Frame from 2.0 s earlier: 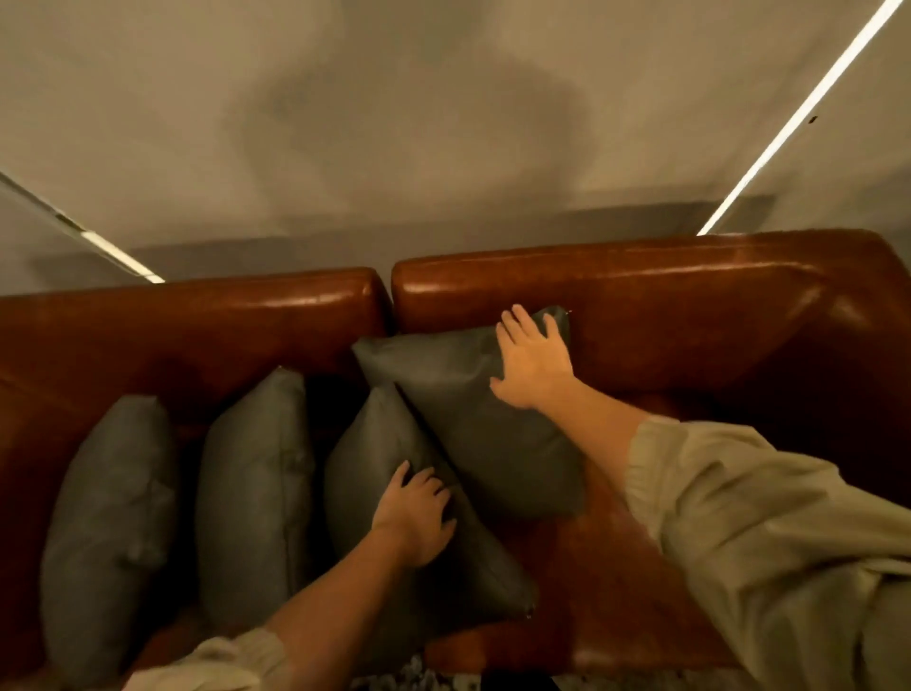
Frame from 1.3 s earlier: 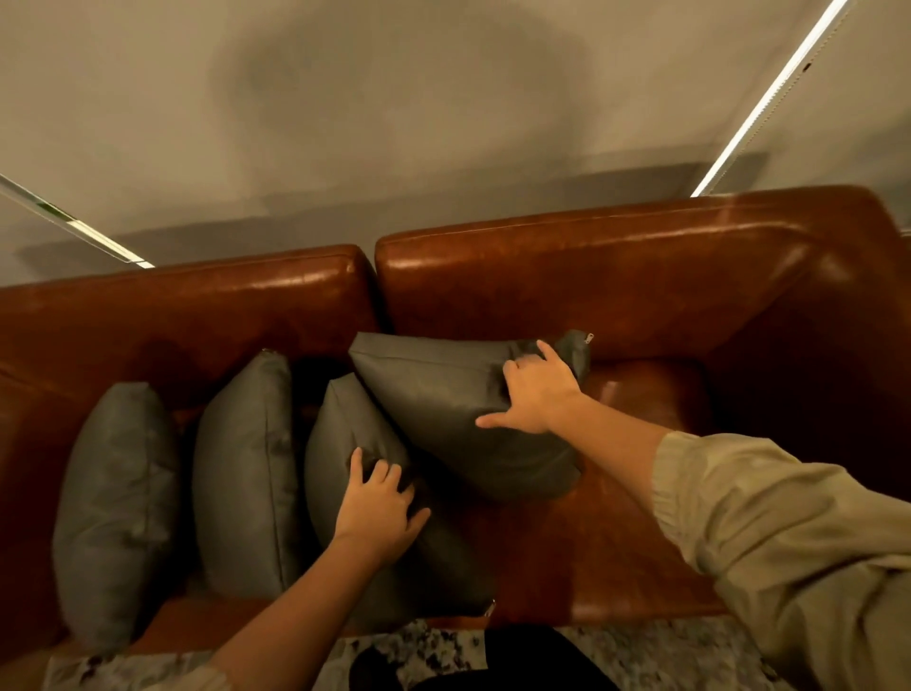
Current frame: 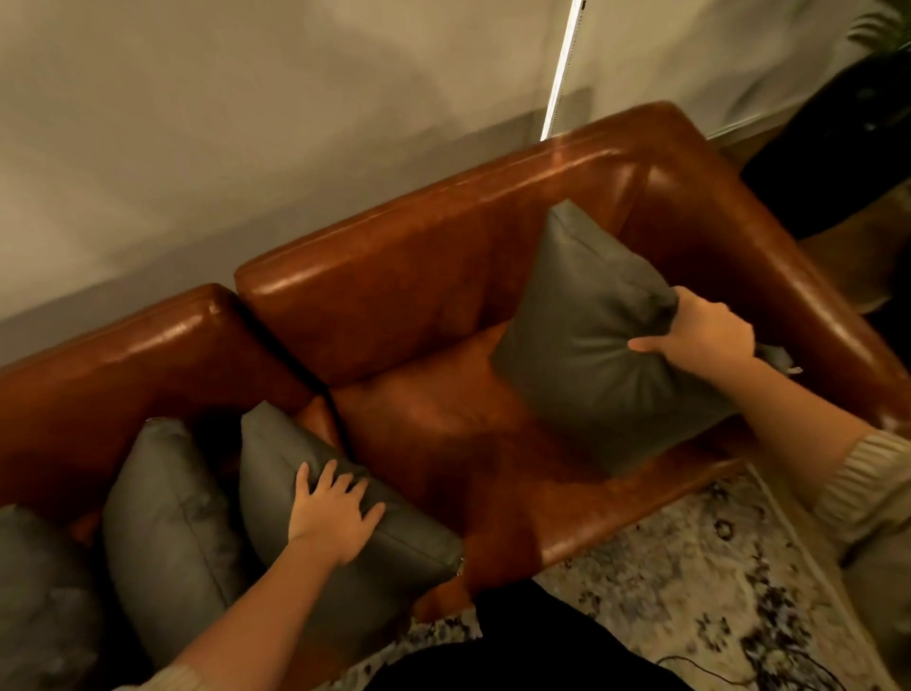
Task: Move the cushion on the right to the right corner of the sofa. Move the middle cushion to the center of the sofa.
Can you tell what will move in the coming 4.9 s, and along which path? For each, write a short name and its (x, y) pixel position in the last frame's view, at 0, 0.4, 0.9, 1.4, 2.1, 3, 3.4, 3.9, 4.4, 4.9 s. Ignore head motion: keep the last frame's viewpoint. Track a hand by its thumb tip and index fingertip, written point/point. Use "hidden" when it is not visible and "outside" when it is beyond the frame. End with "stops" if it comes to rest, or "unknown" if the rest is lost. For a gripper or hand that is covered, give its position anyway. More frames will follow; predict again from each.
dark gray square cushion: (609, 349) (683, 345) (698, 356) (686, 356) (703, 340) stops
dark gray square cushion: (335, 530) (335, 530) (335, 530) (335, 530) (317, 532) (411, 487) (413, 465) (414, 383) (413, 337) (406, 326)
left hand: (380, 498)/(364, 474) (379, 501)/(363, 475) (382, 500)/(365, 473) (373, 507)/(358, 480) (361, 519)/(349, 490) (307, 477)/(301, 483) (286, 471)/(263, 480) (312, 391)/(312, 401) (332, 331)/(318, 350) (341, 294)/(347, 324)
right hand: (624, 343)/(666, 308) (706, 346)/(762, 311) (670, 379)/(693, 294) (658, 365)/(684, 298) (368, 602)/(404, 523) (483, 486)/(457, 410) (480, 434)/(502, 396) (482, 304)/(503, 295) (455, 265)/(517, 250) (433, 256)/(503, 276)

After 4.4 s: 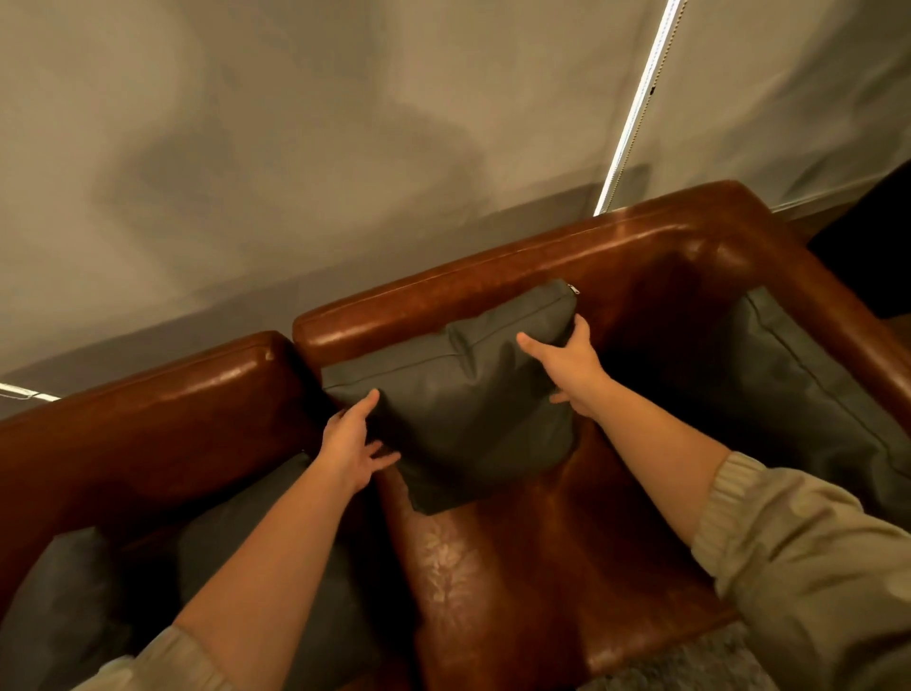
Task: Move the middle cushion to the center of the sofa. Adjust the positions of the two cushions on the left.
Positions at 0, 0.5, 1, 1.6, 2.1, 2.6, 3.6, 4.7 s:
dark gray square cushion: (463, 402) (455, 388) (458, 384) (444, 364) stops
dark gray square cushion: (270, 563) (270, 563) (270, 563) (270, 563) (270, 563) (270, 563) (270, 563) (173, 628)
dark gray square cushion: (64, 613) (64, 613) (64, 613) (64, 613) (64, 613) (64, 613) (64, 613) outside
left hand: (385, 391)/(366, 408) (397, 353)/(396, 382) (397, 348)/(399, 363) (424, 393)/(418, 400) (476, 434)/(455, 430) (454, 491)/(456, 488) outside outside
right hand: (517, 334)/(579, 321) (493, 322)/(560, 345) (489, 322)/(547, 334) (594, 410)/(610, 401) (685, 416)/(706, 422) (608, 465)/(611, 461) (324, 646)/(360, 618) (118, 684)/(208, 599)

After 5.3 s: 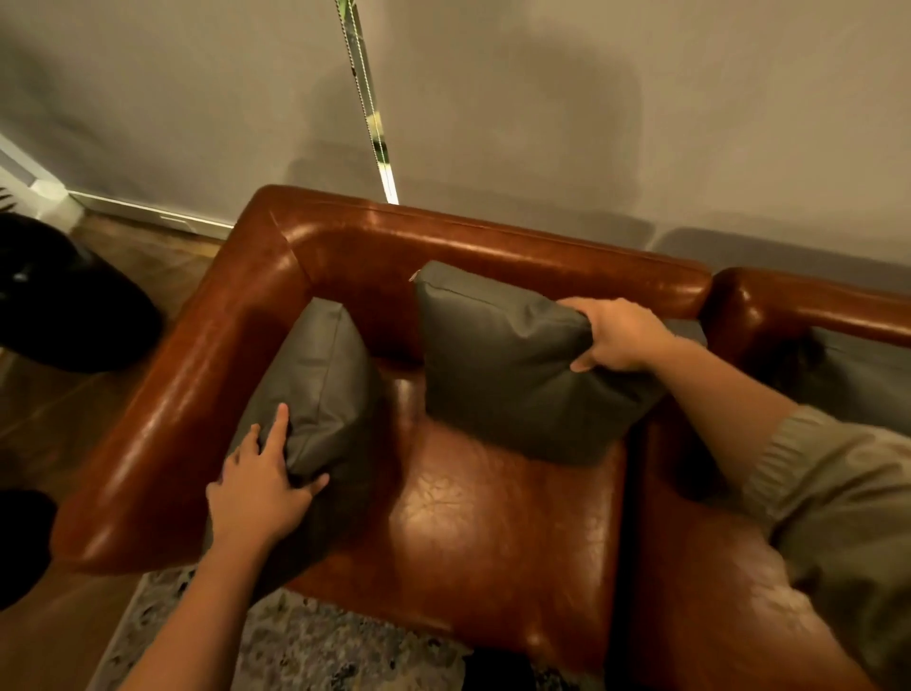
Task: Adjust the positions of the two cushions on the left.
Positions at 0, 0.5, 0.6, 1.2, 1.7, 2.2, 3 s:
dark gray square cushion: (530, 368) (494, 362) (489, 361) (494, 366) (517, 365) (523, 364) (525, 369)
dark gray square cushion: (302, 439) (282, 423) (286, 415) (307, 411) (307, 410) (301, 382) (280, 345)
left hand: (332, 474)/(282, 401) (280, 471)/(233, 396) (282, 466)/(226, 402) (313, 450)/(242, 406) (297, 443)/(259, 409) (253, 422)/(225, 388) (255, 432)/(215, 410)
right hand: (571, 374)/(553, 307) (551, 334)/(544, 269) (542, 351)/(542, 284) (574, 311)/(576, 314) (595, 316)/(596, 299) (595, 321)/(593, 290) (543, 354)/(558, 308)

